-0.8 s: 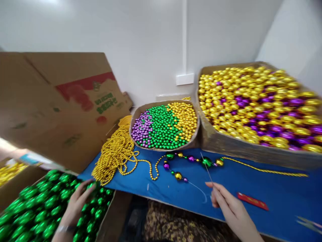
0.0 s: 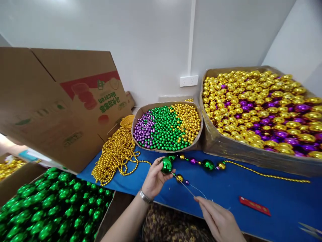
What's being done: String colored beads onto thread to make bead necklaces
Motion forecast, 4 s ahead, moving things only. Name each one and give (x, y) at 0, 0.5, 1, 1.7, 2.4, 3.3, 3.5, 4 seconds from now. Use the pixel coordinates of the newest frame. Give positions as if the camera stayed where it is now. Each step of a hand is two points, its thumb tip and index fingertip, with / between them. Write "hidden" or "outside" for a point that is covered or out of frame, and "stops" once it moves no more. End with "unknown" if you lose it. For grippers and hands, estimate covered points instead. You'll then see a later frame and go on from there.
large green oval bead: (167, 165) (165, 168) (170, 167) (179, 176) (196, 175) (205, 180) (204, 180) (209, 185)
long beading needle with thread: (186, 186) (191, 183) (187, 187) (192, 189) (197, 177) (204, 179) (204, 178) (210, 185)
small gold bead: hidden hidden hidden hidden hidden (187, 156) (189, 157) (202, 176)
left hand: (164, 163)/(165, 158) (164, 164)/(165, 160) (164, 160)/(169, 161) (179, 175)/(176, 166) (181, 150)/(181, 145) (186, 153)/(187, 153) (188, 156)/(188, 154) (204, 171)/(204, 172)
right hand: (204, 206)/(194, 198) (209, 203)/(199, 195) (205, 207)/(196, 198) (204, 202)/(195, 194) (214, 199)/(206, 190) (218, 197)/(210, 188) (218, 197)/(211, 188) (219, 191)/(212, 185)

